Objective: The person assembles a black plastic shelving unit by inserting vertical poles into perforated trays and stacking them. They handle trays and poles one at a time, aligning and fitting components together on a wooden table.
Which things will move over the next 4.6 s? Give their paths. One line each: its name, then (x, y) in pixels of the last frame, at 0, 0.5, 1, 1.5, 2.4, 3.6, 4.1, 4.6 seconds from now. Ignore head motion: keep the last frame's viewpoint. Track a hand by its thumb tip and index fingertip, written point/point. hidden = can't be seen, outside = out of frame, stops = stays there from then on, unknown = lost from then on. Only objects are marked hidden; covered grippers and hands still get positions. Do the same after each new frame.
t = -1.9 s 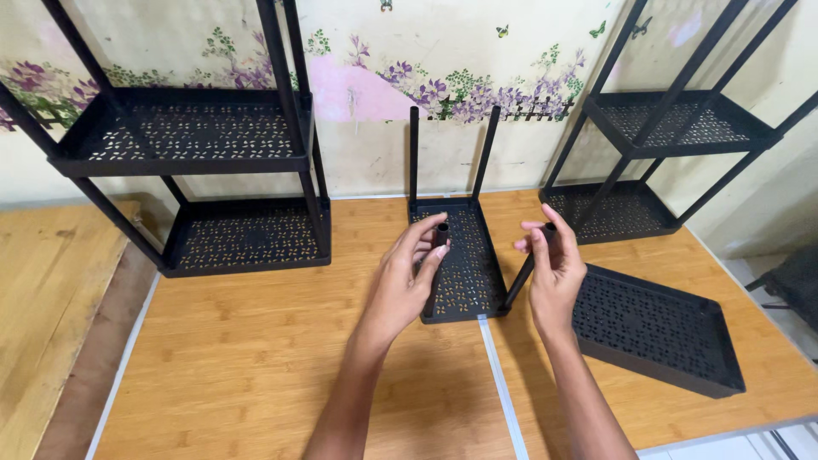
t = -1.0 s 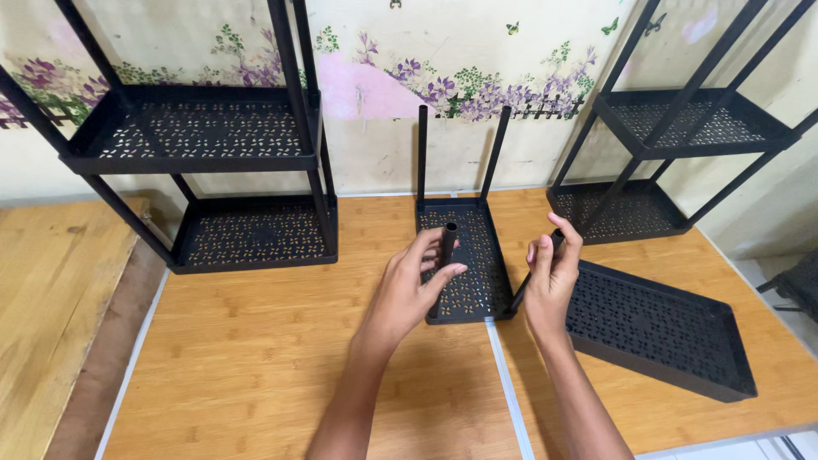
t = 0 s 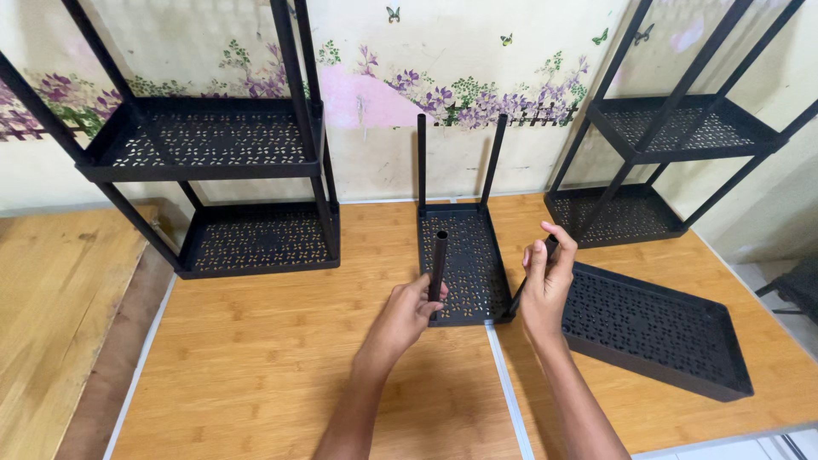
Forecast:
black plastic pole: (437, 273) (443, 261) (505, 220) (633, 258) (643, 309) (647, 291) stops
black plastic pole: (527, 279) (530, 278) (534, 279) (546, 273) (546, 273) (546, 273) (546, 273) (518, 274)
left hand: (446, 301)/(447, 283) (454, 295)/(431, 283) (490, 264)/(484, 229) (586, 295)/(598, 253) (602, 300)/(603, 288) (603, 302)/(614, 278) (637, 292)/(662, 270) (488, 262)/(499, 256)
right hand: (537, 242)/(541, 225) (543, 242)/(550, 223) (546, 241)/(541, 221) (690, 242)/(666, 222) (692, 328)/(700, 309) (672, 331)/(692, 304) (625, 296)/(633, 277) (516, 282)/(506, 270)

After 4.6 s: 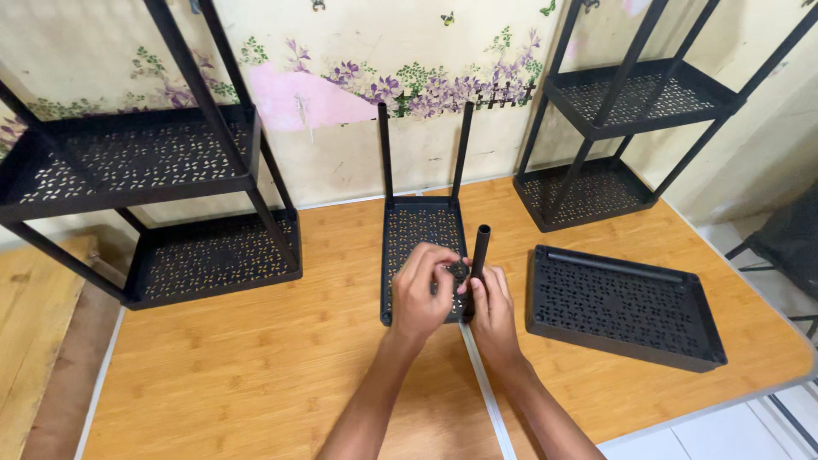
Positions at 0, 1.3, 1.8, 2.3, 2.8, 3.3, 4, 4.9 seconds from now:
black perforated tray: (424, 250) (416, 249) (425, 252) (427, 261) (434, 256) (432, 247) (436, 253) (443, 251)
black plastic pole: (477, 268) (474, 253) (473, 267) (437, 299) (406, 283) (386, 253) (374, 246) (374, 245)
black plastic pole: (461, 151) (461, 151) (466, 149) (493, 171) (518, 188) (530, 200) (537, 219) (541, 221)
left hand: (441, 261)/(451, 254) (427, 293)/(428, 269) (419, 302)/(431, 274) (373, 309)/(400, 293) (365, 283)/(385, 271) (382, 303)/(403, 275) (380, 270)/(380, 263) (384, 263)/(380, 247)
right hand: (475, 277)/(465, 265) (470, 239)/(463, 251) (476, 254)/(454, 254) (456, 289)/(453, 274) (450, 292)/(446, 288) (440, 284)/(434, 277) (434, 292)/(427, 284) (437, 293)/(430, 283)

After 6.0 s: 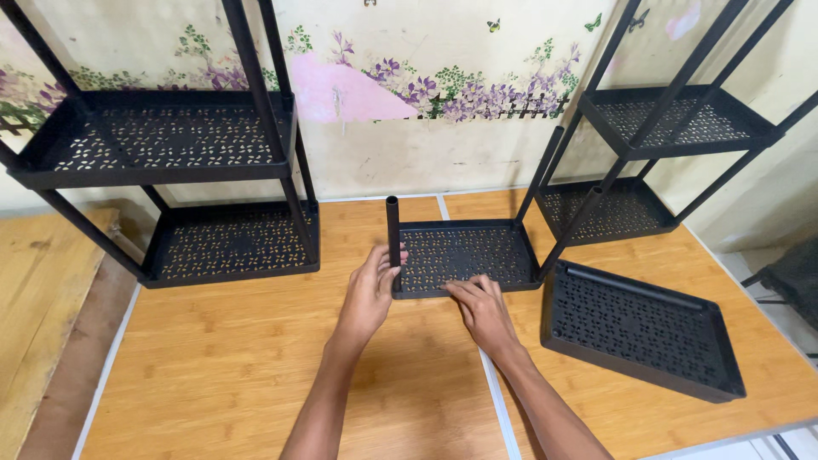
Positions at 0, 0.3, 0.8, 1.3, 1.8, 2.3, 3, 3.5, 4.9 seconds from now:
black plastic pole: (394, 244) (401, 246) (398, 244) (396, 244) (396, 246) (396, 246) (395, 244) (393, 244) (454, 249)
left hand: (396, 266)/(400, 248) (409, 270)/(391, 255) (406, 272)/(395, 254) (407, 275)/(400, 250) (404, 278)/(403, 254) (404, 280)/(400, 267) (403, 289)/(394, 267) (406, 285)/(392, 273) (413, 271)/(413, 259)
right hand: (457, 298)/(447, 285) (459, 299)/(448, 287) (458, 299)/(449, 285) (459, 298)/(448, 284) (458, 298)/(449, 284) (458, 298)/(449, 284) (458, 297)/(449, 283) (459, 297)/(448, 284) (525, 242)/(512, 225)

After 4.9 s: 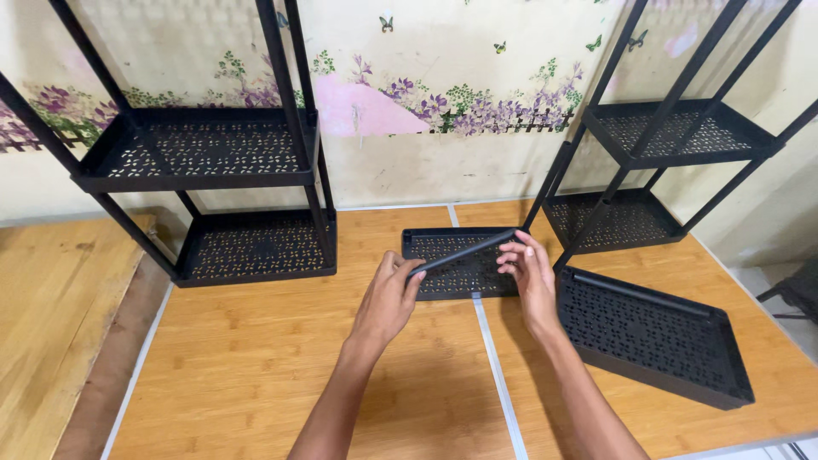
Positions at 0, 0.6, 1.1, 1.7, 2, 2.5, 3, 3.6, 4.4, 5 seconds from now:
black plastic pole: (461, 253) (557, 251) (644, 294) (653, 315) (650, 301) (650, 301) (652, 302) (651, 302) (656, 308) (656, 308)
black plastic pole: (582, 238) (582, 238) (582, 238) (582, 238) (582, 238) (582, 238) (582, 238) (582, 238) (574, 242) (497, 289)
left hand: (422, 272)/(422, 261) (506, 270)/(511, 253) (590, 296)/(599, 280) (604, 306)/(607, 299) (591, 306)/(607, 295) (591, 310)/(607, 289) (594, 310)/(606, 293) (594, 313)/(604, 292) (501, 302)/(507, 287) (443, 290)/(436, 274)
right hand: (529, 247)/(517, 231) (618, 252)/(622, 235) (708, 306)/(707, 294) (696, 337)/(708, 325) (697, 341)/(698, 320) (697, 341)/(701, 317) (702, 340)/(707, 319) (698, 342)/(705, 319) (570, 273)/(577, 248) (494, 311)/(498, 300)

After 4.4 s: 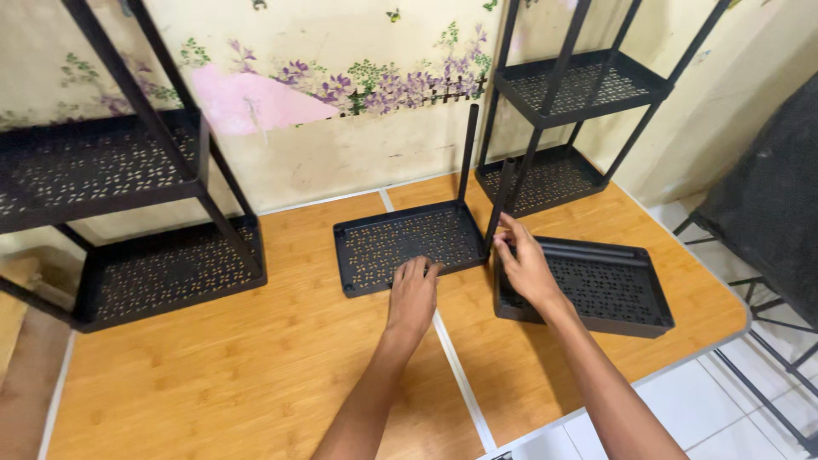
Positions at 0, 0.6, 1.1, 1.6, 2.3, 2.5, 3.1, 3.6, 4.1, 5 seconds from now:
black perforated tray: (410, 245) (390, 250) (384, 251) (364, 252) (360, 251) (362, 250) (366, 246) stops
black plastic pole: (498, 208) (426, 270) (372, 276) (332, 280) (334, 284) (333, 278) (328, 270) (333, 257) (325, 263) (326, 261)
left hand: (437, 281)/(440, 264) (376, 279)/(368, 264) (353, 274)/(343, 249) (330, 275)/(316, 249) (324, 277)/(315, 256) (324, 288)/(324, 270) (340, 306)/(332, 286) (337, 287)/(339, 273) (338, 277)/(339, 261) (336, 281)/(339, 264)
right hand: (496, 240)/(500, 214) (425, 293)/(428, 281) (448, 264)/(467, 242) (398, 290)/(402, 268) (375, 310)/(393, 252) (375, 309)/(392, 262) (381, 302)/(407, 248) (387, 293)/(407, 264) (386, 293)/(408, 262) (412, 274)/(409, 262)

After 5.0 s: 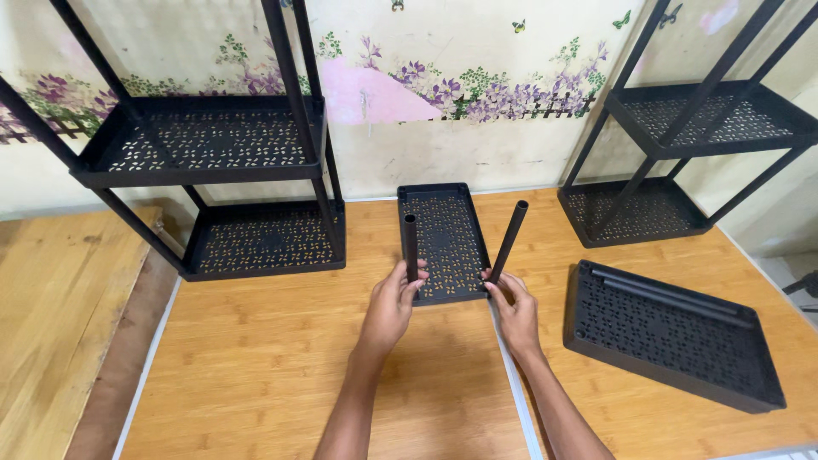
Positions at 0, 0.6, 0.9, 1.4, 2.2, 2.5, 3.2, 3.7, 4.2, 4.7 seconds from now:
left hand: (418, 278)/(423, 262) (419, 283)/(417, 273) stops
right hand: (490, 285)/(487, 272) (487, 286)/(488, 276) (467, 294)/(483, 275) stops

